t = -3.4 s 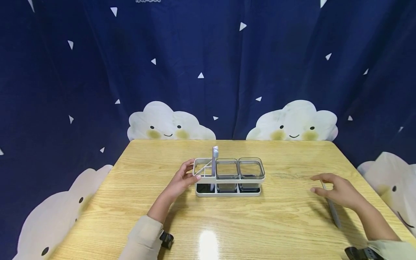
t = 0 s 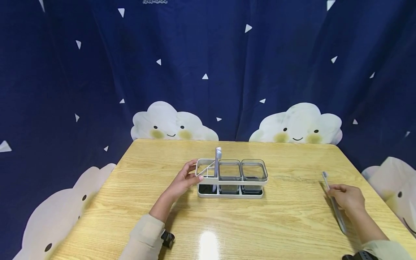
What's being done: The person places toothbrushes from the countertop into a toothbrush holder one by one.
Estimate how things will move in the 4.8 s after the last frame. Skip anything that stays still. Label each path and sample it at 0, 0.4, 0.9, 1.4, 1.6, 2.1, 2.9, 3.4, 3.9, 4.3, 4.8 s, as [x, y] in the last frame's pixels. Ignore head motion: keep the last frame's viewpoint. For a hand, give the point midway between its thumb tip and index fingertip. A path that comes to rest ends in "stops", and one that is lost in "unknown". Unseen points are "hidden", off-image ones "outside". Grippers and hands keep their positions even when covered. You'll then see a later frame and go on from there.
gray toothbrush: [334, 202] [328, 197] [323, 190] [316, 187] [314, 186] [303, 181] [281, 168] [262, 160] [245, 152] [234, 153] [221, 166]
right hand: [331, 188] [325, 182] [319, 176] [313, 171] [311, 170] [301, 167] [281, 157] [265, 152] [251, 146] [240, 149] [225, 161]

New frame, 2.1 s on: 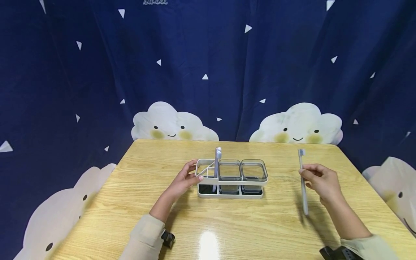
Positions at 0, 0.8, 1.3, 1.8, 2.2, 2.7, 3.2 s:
gray toothbrush: [303, 181] [280, 168] [261, 160] [245, 152] [234, 153] [221, 166] hidden
right hand: [301, 167] [280, 157] [265, 152] [251, 146] [240, 149] [225, 161] unknown

